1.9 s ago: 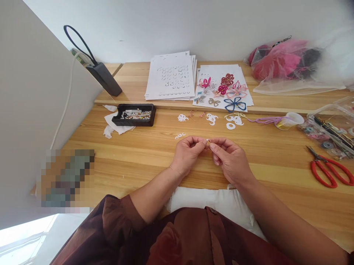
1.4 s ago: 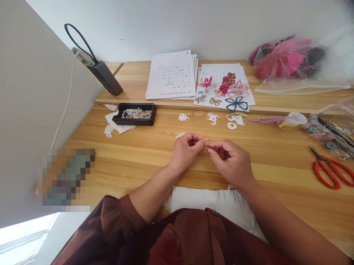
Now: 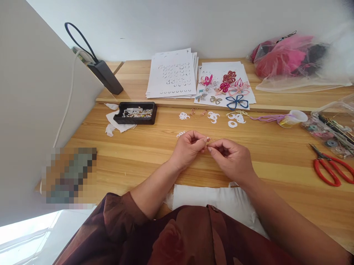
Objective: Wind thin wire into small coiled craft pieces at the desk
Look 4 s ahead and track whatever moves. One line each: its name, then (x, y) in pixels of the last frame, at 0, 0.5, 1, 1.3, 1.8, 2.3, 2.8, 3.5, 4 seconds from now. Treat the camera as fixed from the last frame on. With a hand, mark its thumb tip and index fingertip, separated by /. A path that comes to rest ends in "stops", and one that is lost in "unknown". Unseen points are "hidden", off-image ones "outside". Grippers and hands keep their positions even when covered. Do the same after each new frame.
small coiled pink and white wire craft piece: (207, 140) (214, 146) (211, 143) (208, 140) (213, 147) (213, 144) (207, 140) (214, 146) (207, 139)
left hand: (212, 138)/(204, 142) (215, 147)/(208, 148) (214, 142)/(207, 144) (211, 139)/(204, 142) (214, 147)/(208, 147) (215, 145)/(208, 146) (209, 139)/(203, 141) (217, 146)/(209, 148) (211, 138)/(203, 141)
right hand: (210, 147)/(209, 149) (217, 143)/(218, 144) (211, 143)/(214, 147) (208, 148)/(209, 150) (217, 143)/(218, 144) (212, 142)/(215, 145) (210, 147)/(210, 149) (214, 141)/(216, 142) (208, 147)/(209, 150)

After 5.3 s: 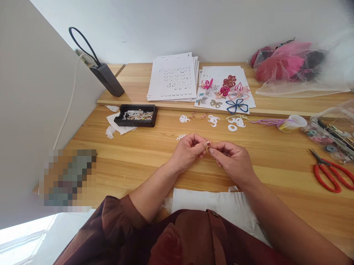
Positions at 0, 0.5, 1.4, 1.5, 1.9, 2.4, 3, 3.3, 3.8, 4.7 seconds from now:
small coiled pink and white wire craft piece: (209, 144) (211, 149) (208, 143) (207, 142) (212, 150) (211, 147) (209, 146) (214, 151) (213, 148) (211, 150)
left hand: (211, 143)/(203, 146) (214, 149)/(206, 150) (211, 142)/(203, 145) (210, 142)/(203, 145) (215, 150)/(207, 151) (213, 146)/(206, 148) (210, 146)/(205, 147) (216, 150)/(207, 152) stops
right hand: (208, 149)/(209, 151) (216, 149)/(216, 150) (208, 151)/(209, 153) (210, 151)/(209, 153) (217, 146)/(217, 148) (211, 146)/(214, 148) (216, 149)/(216, 149) (218, 146)/(218, 146) (212, 146)/(215, 148) (218, 147)/(217, 148)

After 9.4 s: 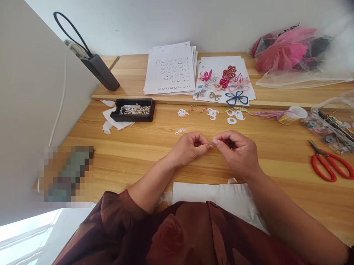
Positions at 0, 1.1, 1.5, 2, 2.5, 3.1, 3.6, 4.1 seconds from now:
small coiled pink and white wire craft piece: (211, 146) (210, 145) (213, 144) (206, 137) (214, 148) (206, 137) (214, 148) (208, 140)
left hand: (214, 147)/(207, 147) (212, 145)/(206, 146) (216, 144)/(209, 146) (209, 137)/(202, 139) (216, 149)/(209, 149) (209, 136)/(202, 139) (215, 148)/(209, 148) (211, 138)/(204, 141)
right hand: (215, 140)/(215, 142) (215, 143)/(214, 144) (213, 140)/(215, 141) (209, 145)/(209, 147) (215, 140)/(215, 142) (210, 146)/(210, 147) (215, 140)/(216, 142) (209, 144)/(210, 146)

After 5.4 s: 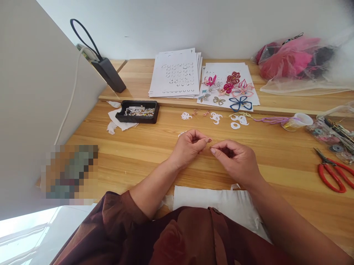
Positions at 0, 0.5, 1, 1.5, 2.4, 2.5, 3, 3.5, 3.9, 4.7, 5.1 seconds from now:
small coiled pink and white wire craft piece: (210, 141) (217, 152) (210, 141) (215, 150) (210, 143) (212, 145) (217, 147) (210, 141) (216, 150) (211, 141) (217, 150)
left hand: (214, 139)/(206, 142) (220, 152)/(214, 152) (213, 138)/(205, 142) (218, 151)/(212, 151) (215, 141)/(206, 143) (216, 144)/(208, 145) (220, 147)/(213, 149) (213, 141)/(206, 143) (217, 151)/(212, 150) (214, 141)/(206, 143) (219, 151)/(212, 151)
right hand: (214, 150)/(212, 151) (219, 144)/(220, 145) (213, 148)/(215, 151) (221, 144)/(221, 146) (217, 147)/(218, 149) (220, 145)/(220, 147) (216, 143)/(218, 145) (214, 150)/(214, 153) (219, 145)/(221, 148) (212, 149)/(214, 153) (219, 145)/(220, 147)

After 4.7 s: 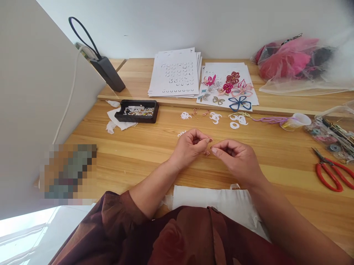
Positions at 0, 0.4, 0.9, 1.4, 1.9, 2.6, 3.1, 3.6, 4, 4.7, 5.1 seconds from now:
small coiled pink and white wire craft piece: (210, 141) (216, 150) (212, 143) (210, 141) (214, 149) (211, 142) (212, 142) (212, 143) (211, 142) (208, 140) (213, 147)
left hand: (213, 140)/(206, 142) (218, 151)/(211, 151) (217, 142)/(208, 144) (211, 141)/(206, 143) (216, 150)/(210, 150) (216, 141)/(207, 143) (215, 140)/(206, 144) (217, 140)/(206, 144) (216, 139)/(205, 144) (213, 137)/(204, 142) (215, 146)/(209, 147)
right hand: (212, 149)/(213, 152) (218, 145)/(219, 147) (211, 147)/(214, 151) (213, 149)/(213, 153) (217, 147)/(218, 148) (214, 146)/(216, 146) (215, 142)/(216, 142) (216, 143)/(214, 140) (215, 144)/(215, 139) (211, 151)/(210, 150) (218, 147)/(217, 147)

